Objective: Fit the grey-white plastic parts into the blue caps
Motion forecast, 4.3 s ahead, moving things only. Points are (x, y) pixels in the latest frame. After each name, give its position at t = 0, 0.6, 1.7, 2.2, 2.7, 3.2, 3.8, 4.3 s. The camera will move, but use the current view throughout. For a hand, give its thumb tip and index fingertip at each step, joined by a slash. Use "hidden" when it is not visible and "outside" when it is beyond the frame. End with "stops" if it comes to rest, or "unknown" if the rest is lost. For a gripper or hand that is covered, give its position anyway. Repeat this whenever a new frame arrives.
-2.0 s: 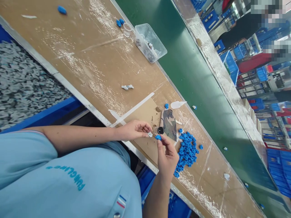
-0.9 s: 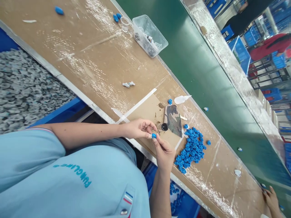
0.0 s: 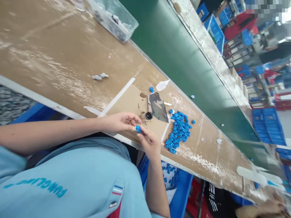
blue plastic cap: (138, 129) (166, 62) (201, 99) stops
grey-white plastic part: (135, 128) (162, 64) (199, 98) stops
blue plastic cap: hidden (168, 147) (158, 126) (152, 118) (149, 117) (150, 120) (138, 123) (137, 125)
grey-white plastic part: (104, 75) hidden (105, 77) (123, 107) (133, 117) (136, 119) (134, 123) (133, 125)
left hand: (138, 131)/(142, 125) (159, 67)/(160, 64) (109, 79)/(109, 80) (130, 112)/(129, 110) (138, 121)/(139, 117) (139, 123)/(140, 118) (138, 126)/(140, 121) (138, 129)/(139, 123)
right hand: (142, 135)/(142, 128) (166, 147)/(167, 144) (159, 128)/(160, 122) (155, 121)/(155, 116) (154, 120)/(153, 116) (152, 124)/(154, 118) (143, 127)/(141, 122) (141, 130)/(139, 126)

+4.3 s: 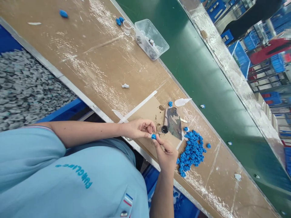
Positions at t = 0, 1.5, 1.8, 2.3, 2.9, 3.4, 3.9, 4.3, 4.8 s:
blue plastic cap: (154, 136) (158, 132) (184, 94) (189, 81) (193, 87) stops
grey-white plastic part: (151, 136) (157, 132) (183, 94) (187, 81) (191, 86) stops
blue plastic cap: hidden hidden (176, 161) (173, 159) (175, 148) (169, 139) (167, 130) (167, 130) (157, 133)
grey-white plastic part: (125, 86) (125, 86) (125, 86) (124, 86) (124, 85) (138, 107) (153, 129) (153, 129) (153, 131)
left hand: (152, 140)/(154, 133) (153, 132)/(155, 126) (171, 92)/(171, 87) (183, 83)/(184, 80) (124, 89)/(127, 85) (143, 114)/(144, 113) (154, 132)/(157, 128) (153, 133)/(154, 128) (153, 135)/(154, 131)
right hand: (155, 141)/(154, 136) (160, 147)/(163, 139) (177, 160)/(178, 159) (172, 159)/(173, 156) (172, 149)/(176, 145) (168, 142)/(170, 137) (169, 134)/(169, 129) (169, 134)/(168, 129) (159, 137)/(160, 131)

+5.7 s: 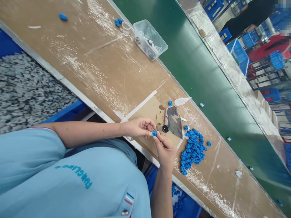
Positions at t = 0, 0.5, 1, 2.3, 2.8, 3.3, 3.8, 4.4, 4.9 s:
blue plastic cap: (155, 133) (155, 135) (156, 134) (156, 136) (153, 143) stops
grey-white plastic part: (152, 133) (152, 134) (153, 134) (154, 136) (153, 139) stops
left hand: (155, 138)/(155, 131) (155, 137)/(156, 132) (155, 137)/(155, 133) (157, 139)/(152, 139) (154, 142)/(155, 141) (154, 143)/(153, 141) (155, 144)/(151, 139) (157, 144)/(151, 141) (157, 145)/(150, 141)
right hand: (155, 138)/(155, 133) (155, 140)/(155, 134) (155, 139)/(157, 134) (156, 141)/(158, 136) (153, 146)/(155, 142) stops

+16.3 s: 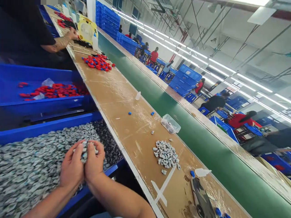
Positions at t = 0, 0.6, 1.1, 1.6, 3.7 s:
handful of grey-white plastic parts: (85, 151) (162, 141) (160, 142) (161, 148) (161, 148)
left hand: (83, 144)/(87, 143) (165, 136)/(166, 134) (162, 137)/(162, 134) (164, 140)/(163, 138) (198, 212)/(196, 206)

